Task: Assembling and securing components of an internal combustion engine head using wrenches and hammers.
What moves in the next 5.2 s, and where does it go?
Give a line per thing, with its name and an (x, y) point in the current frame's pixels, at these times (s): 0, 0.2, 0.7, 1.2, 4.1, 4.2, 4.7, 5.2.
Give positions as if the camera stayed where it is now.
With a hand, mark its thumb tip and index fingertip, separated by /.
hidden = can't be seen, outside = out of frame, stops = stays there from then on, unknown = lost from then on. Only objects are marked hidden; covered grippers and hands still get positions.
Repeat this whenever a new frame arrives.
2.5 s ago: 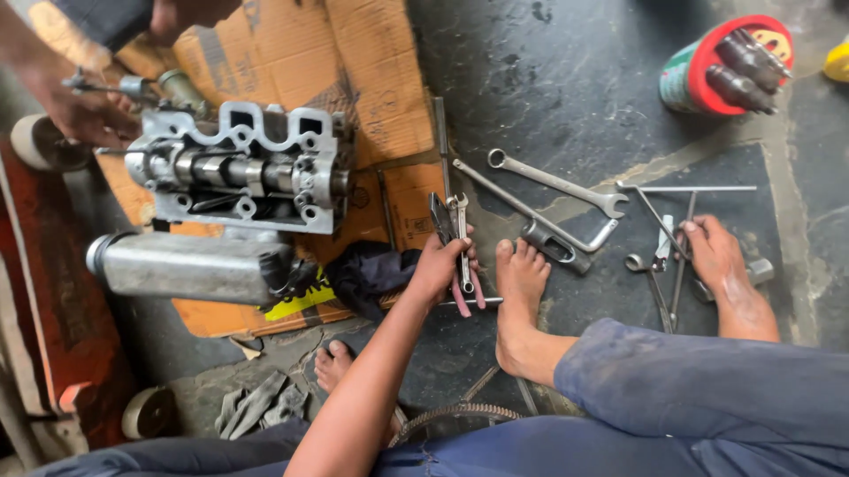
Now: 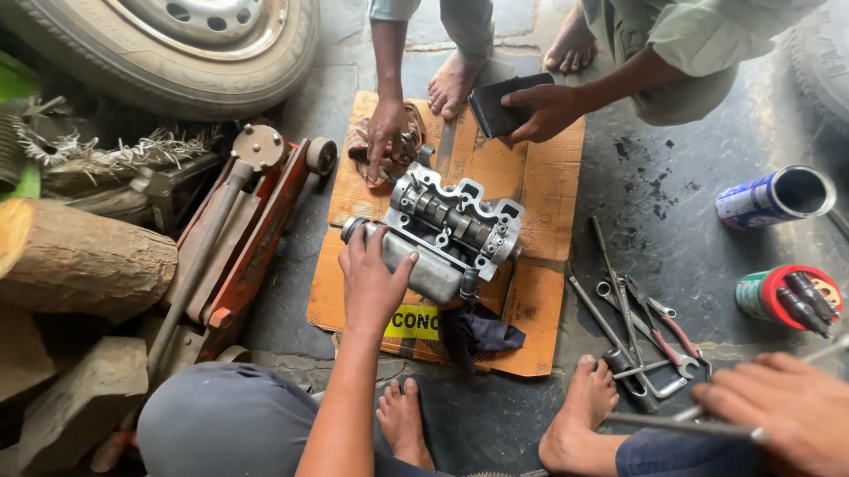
T-handle socket wrench: (723, 404) (719, 425) (737, 426) (751, 427) hidden (779, 349) (761, 429) outside
engine cylinder head with intake manifold: (440, 238) (448, 235) (453, 235) (441, 235) (495, 193) (498, 189) (492, 177) (482, 171)
left hand: (414, 258)/(383, 228) (413, 252)/(385, 226) (392, 241)/(369, 221) (351, 223)/(357, 223) (460, 200)/(406, 163) (455, 187)/(404, 154) (396, 163)/(388, 152) (394, 207)/(400, 208)
right hand: (736, 428)/(706, 388) (724, 443)/(698, 410) unknown

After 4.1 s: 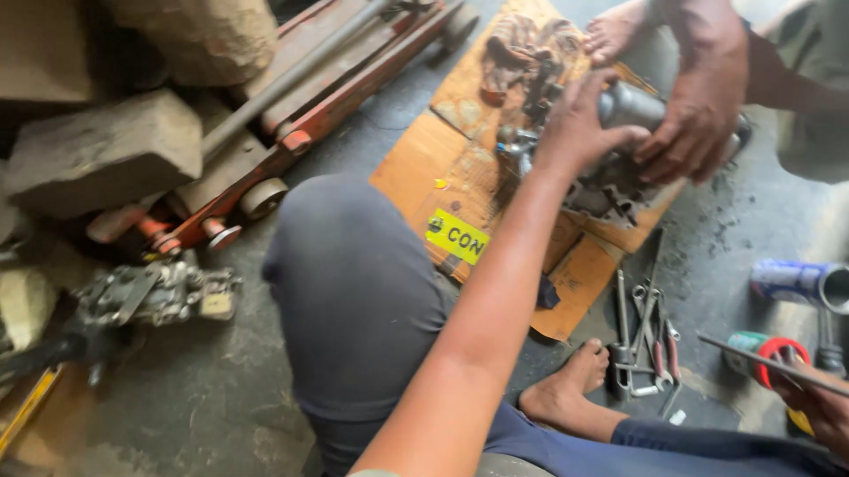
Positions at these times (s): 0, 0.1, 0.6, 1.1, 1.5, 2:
T-handle socket wrench: hidden (761, 374) (760, 418) outside outside (762, 96)
engine cylinder head with intake manifold: (613, 156) (615, 155) (605, 142) (609, 130) (613, 120) (613, 120)
left hand: (644, 134)/(614, 70) (642, 121)/(615, 61) (592, 65)/(568, 53) (560, 107)/(551, 113) (700, 187)/(719, 165) (656, 117)/(667, 115)

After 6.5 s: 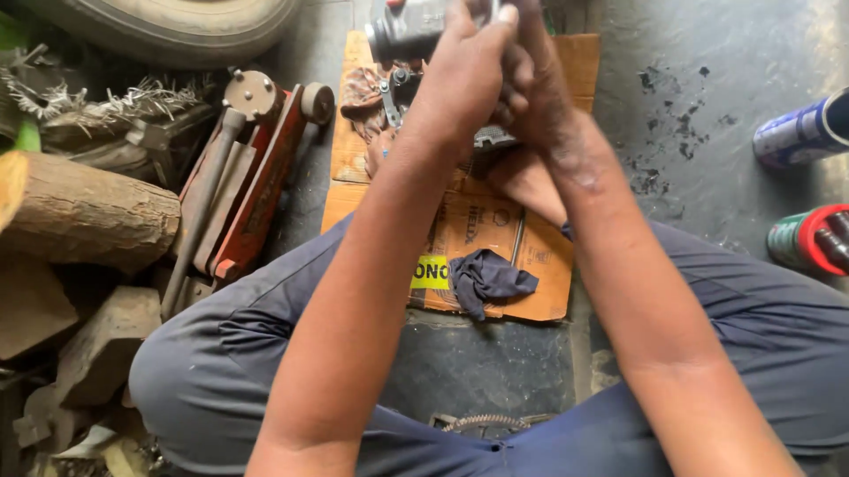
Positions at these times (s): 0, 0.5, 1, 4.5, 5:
T-handle socket wrench: (496, 33) (512, 45) (511, 43) hidden hidden
left hand: (504, 10)/(498, 10) (482, 99)/(494, 55) (507, 73)/(491, 62) unknown

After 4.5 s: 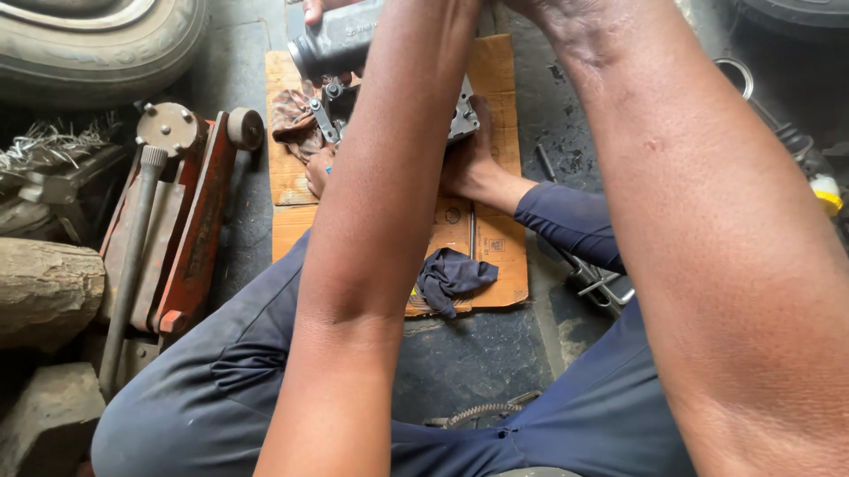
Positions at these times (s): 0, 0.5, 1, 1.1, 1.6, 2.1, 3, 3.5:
T-handle socket wrench: hidden hidden outside outside outside (434, 2) (420, 7) (462, 28)

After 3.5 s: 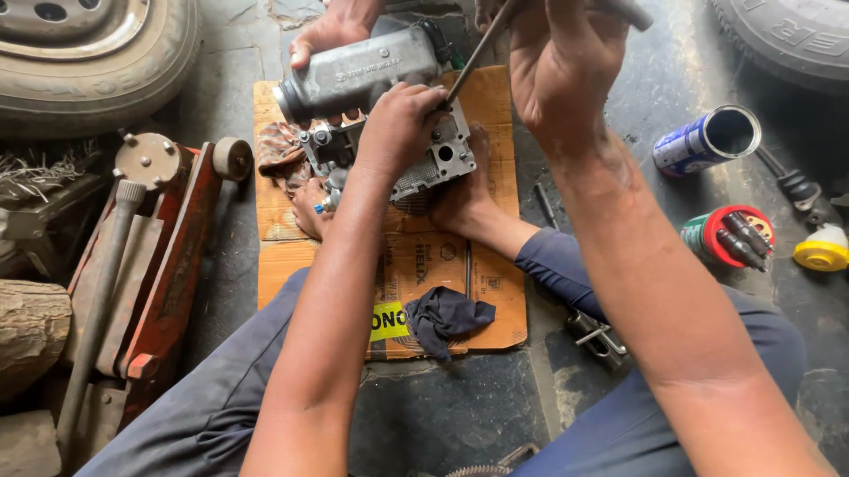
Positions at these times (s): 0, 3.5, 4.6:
T-handle socket wrench: (480, 50) (485, 74) (461, 274)
left hand: (446, 110)/(446, 91) (395, 146)/(392, 132) (392, 151)/(385, 132)

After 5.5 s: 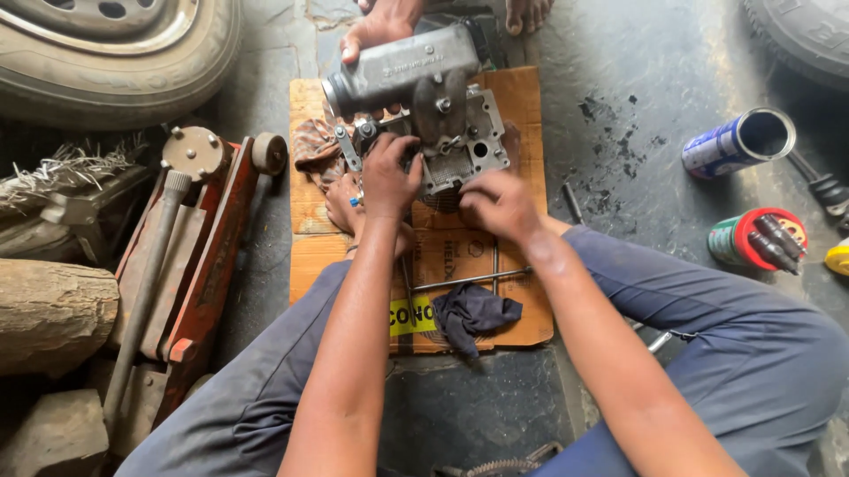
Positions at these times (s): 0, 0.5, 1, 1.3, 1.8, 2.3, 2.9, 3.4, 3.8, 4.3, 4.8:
right hand: (466, 202)/(466, 189) (466, 137)/(475, 122) (461, 131)/(475, 125) (461, 135)/(476, 111) (458, 135)/(475, 122) (458, 127)/(473, 119) (460, 139)/(465, 122) (475, 136)/(479, 122) (478, 143)/(460, 122) (466, 136)/(480, 113) (472, 136)/(465, 121)

